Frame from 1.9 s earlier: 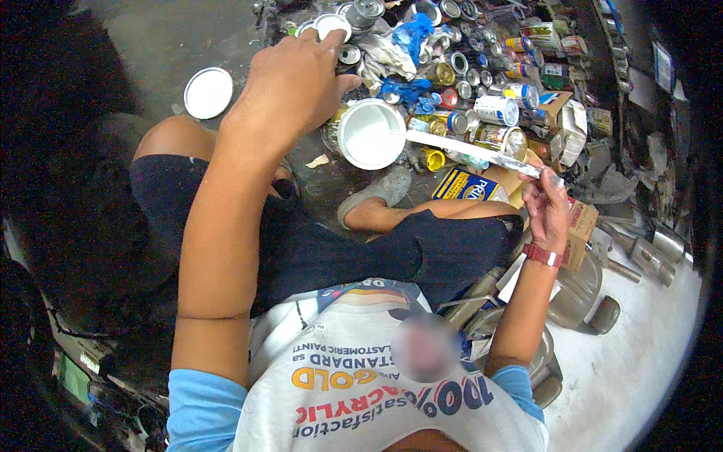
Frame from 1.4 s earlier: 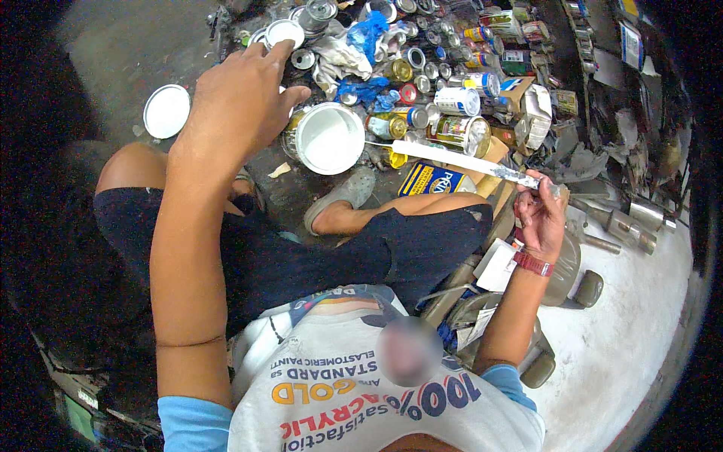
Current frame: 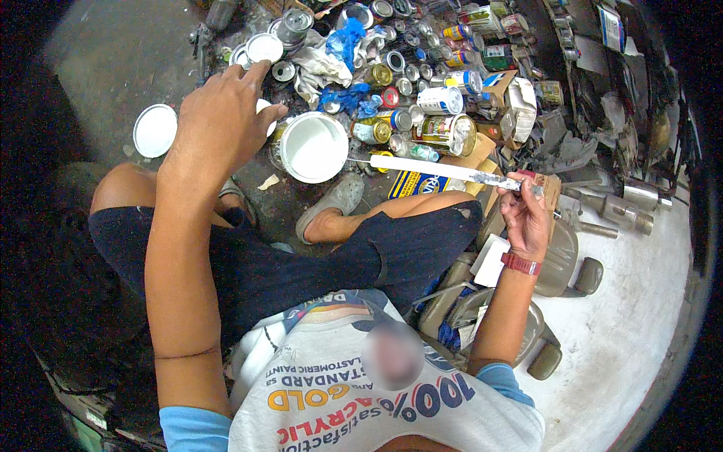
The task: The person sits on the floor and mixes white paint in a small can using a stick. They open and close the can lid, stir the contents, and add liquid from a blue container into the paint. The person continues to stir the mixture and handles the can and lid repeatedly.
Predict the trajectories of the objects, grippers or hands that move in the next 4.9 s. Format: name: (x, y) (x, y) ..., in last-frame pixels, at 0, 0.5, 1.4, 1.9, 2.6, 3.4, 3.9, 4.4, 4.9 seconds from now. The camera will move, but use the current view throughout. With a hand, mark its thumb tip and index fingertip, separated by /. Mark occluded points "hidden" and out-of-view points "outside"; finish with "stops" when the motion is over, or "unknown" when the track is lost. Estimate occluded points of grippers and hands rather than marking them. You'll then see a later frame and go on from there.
paint-coated stirring stick: (456, 173) (456, 171) (434, 178) (426, 206) (433, 189) (433, 185) stops
left hand: (274, 109)/(260, 63) (276, 107)/(260, 62) (270, 107)/(257, 63) (267, 108)/(254, 67) (262, 112)/(247, 76) (263, 111)/(247, 73) stops
right hand: (530, 180)/(511, 174) (530, 180)/(512, 174) (487, 196)/(468, 186) (460, 223)/(442, 214) (484, 210)/(469, 200) (487, 203)/(469, 195) (481, 198)/(464, 190) stops

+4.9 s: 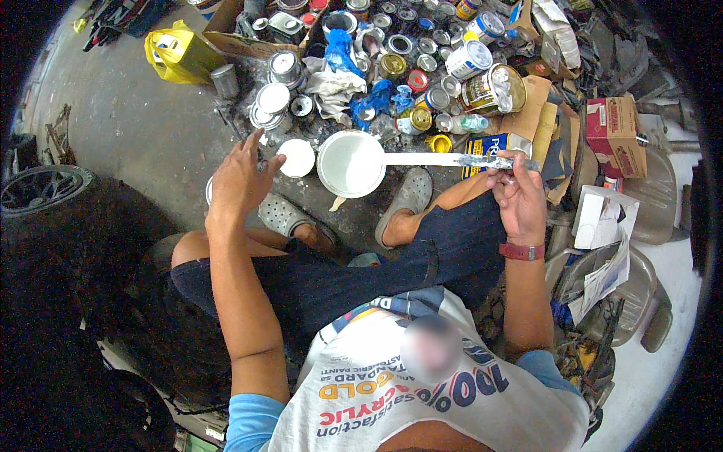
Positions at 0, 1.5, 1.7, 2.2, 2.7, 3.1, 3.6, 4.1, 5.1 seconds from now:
paint-coated stirring stick: (461, 160) (359, 155) (357, 169) (356, 154) (348, 168) (355, 169) (360, 151) (346, 169) (351, 170)
left hand: (279, 156)/(255, 131) (294, 156)/(270, 135) (296, 155)/(272, 132) (294, 156)/(270, 131) (293, 156)/(269, 133) (293, 158)/(270, 134) (293, 157)/(270, 133) (292, 156)/(269, 134) (289, 150)/(262, 129)
right hand: (522, 157)/(501, 154) (358, 156)/(358, 155) (359, 166)/(359, 167) (359, 154)/(357, 155) (354, 165)/(352, 166) (360, 164)/(359, 165) (359, 154)/(358, 152) (349, 169)/(352, 170) (352, 164)/(348, 165)

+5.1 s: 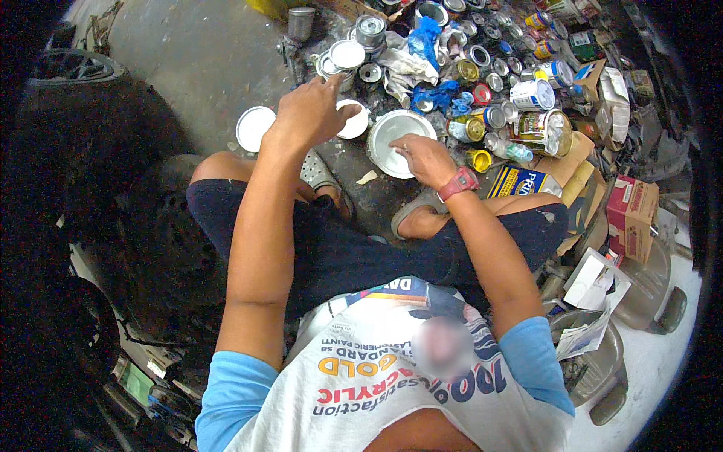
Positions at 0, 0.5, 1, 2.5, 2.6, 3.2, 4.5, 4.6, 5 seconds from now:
paint-coated stirring stick: (400, 150) (415, 156) (408, 135) (505, 144) (505, 143) (417, 144) (429, 128) (430, 122) (421, 106)
left hand: (356, 107)/(335, 77) (358, 106)/(337, 75) (360, 107)/(338, 76) (362, 108)/(340, 78) (361, 108)/(340, 77) (328, 133)/(311, 111) (414, 183)/(379, 133) (417, 179)/(382, 137) (414, 165)/(390, 143)
right hand: (404, 145)/(398, 145) (418, 152)/(418, 153) (408, 135)/(404, 131) (561, 136)/(543, 132) (565, 135)/(546, 132) (416, 146)/(416, 145) (426, 108)/(430, 114) (420, 101)/(431, 110) (406, 87)/(431, 95)

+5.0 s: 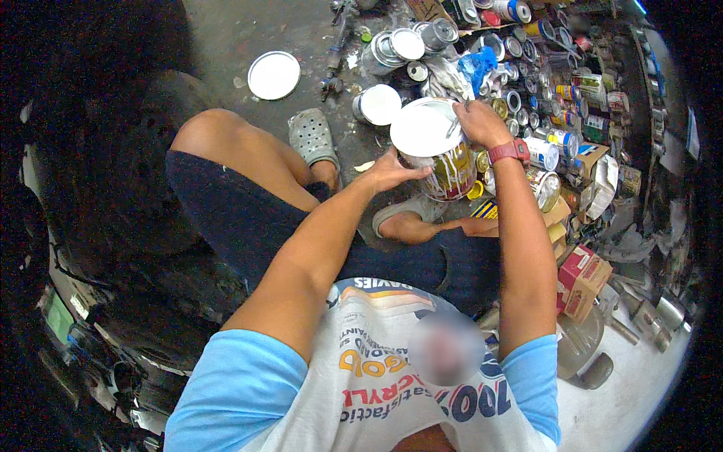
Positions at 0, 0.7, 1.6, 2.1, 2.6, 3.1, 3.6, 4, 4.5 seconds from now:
paint-coated stirring stick: (455, 124) (447, 107) (448, 107) (450, 107) (447, 115) (449, 129) (447, 136) (447, 134) (444, 128)
large open can of white paint: (433, 144) (432, 141) (437, 142) (437, 142) (424, 134) (427, 136) (424, 141) (422, 139) (418, 133)
left hand: (429, 174)/(404, 143) (434, 162)/(419, 142) (435, 160)/(424, 149) (436, 159)/(426, 150) (432, 169)/(405, 131) (422, 178)/(386, 127) (414, 182)/(388, 124) (411, 180)/(389, 122) (416, 176)/(382, 125)
right hand: (453, 102)/(467, 117) (443, 90)/(460, 100) (444, 86)/(463, 95) (441, 84)/(462, 93) (454, 94)/(464, 107) (465, 121)/(464, 120) (462, 130)/(458, 127) (460, 127)/(456, 123) (455, 117)/(454, 116)

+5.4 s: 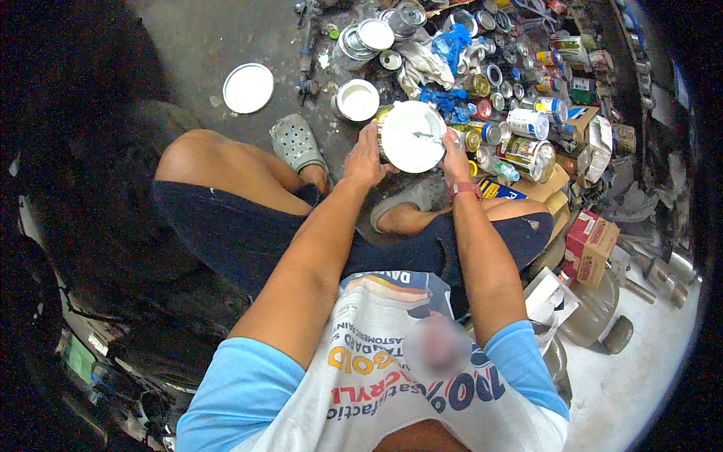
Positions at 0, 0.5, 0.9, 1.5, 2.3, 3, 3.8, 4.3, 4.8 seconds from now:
large open can of white paint: (410, 137) (435, 130) stops
small white and blue paint can: (356, 101) (356, 101) (356, 101) (356, 101) (356, 101) (356, 101) (356, 101) (350, 106) (354, 26)
small round can lid: (375, 34) (375, 34) (367, 35) (366, 31) (363, 63) (359, 98) (356, 99) (352, 104) (354, 11)
left hand: (393, 170)/(372, 122) (346, 60)/(346, 65) (341, 44)/(341, 47) (341, 34)/(339, 39) (344, 77)/(340, 73) (343, 119)/(355, 96) (347, 127)/(355, 93) (334, 118)/(366, 93) (326, 47)/outside
right hand: (444, 131)/(438, 124) (438, 133)/(443, 134) (439, 134)/(443, 135) (439, 133)/(443, 134) (446, 123)/(446, 128) (442, 126)/(445, 129) (441, 125)/(446, 129) (445, 126)/(450, 128) (469, 122)/(459, 123)

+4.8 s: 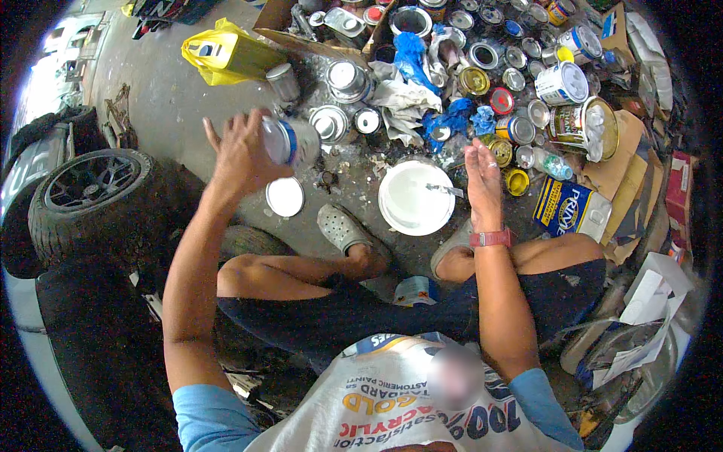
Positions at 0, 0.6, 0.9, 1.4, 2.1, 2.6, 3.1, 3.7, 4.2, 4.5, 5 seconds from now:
paint-coated stirring stick: (443, 189) (443, 189) (441, 194) (428, 158) stops
small white and blue paint can: (290, 142) (304, 77) (312, 67) (317, 71) (317, 71) (317, 71) (317, 71) (317, 71) hidden hidden hidden
small round can lid: (272, 140) (297, 74) (306, 63) (314, 67) (314, 67) (314, 67) (314, 67) (314, 67) hidden hidden hidden
blue and yellow urethane thinner tin: (572, 210) (572, 210) (572, 210) (572, 210) (572, 210) (580, 212) (668, 254) (491, 209) (472, 201) (477, 198) (490, 189)
left hand: (285, 173)/(267, 115) (305, 94)/(291, 51) (310, 85)/(304, 45) (328, 164)/(332, 171) (324, 164)/(348, 165) (246, 139)/(260, 121) (173, 166)/(192, 127) (223, 137)/(246, 105) (204, 140)/(231, 109) (205, 141)/(230, 109) (215, 156)/(237, 122)
right hand: (468, 148)/(473, 142) (473, 153)/(471, 147) (444, 203)/(453, 193) (435, 171)/(450, 166) (505, 160)/(530, 134) (560, 213)/(588, 238) (667, 275)/(687, 282) (489, 212)/(476, 104) (443, 196)/(433, 112) (438, 194)/(432, 112) (443, 186)/(422, 98)

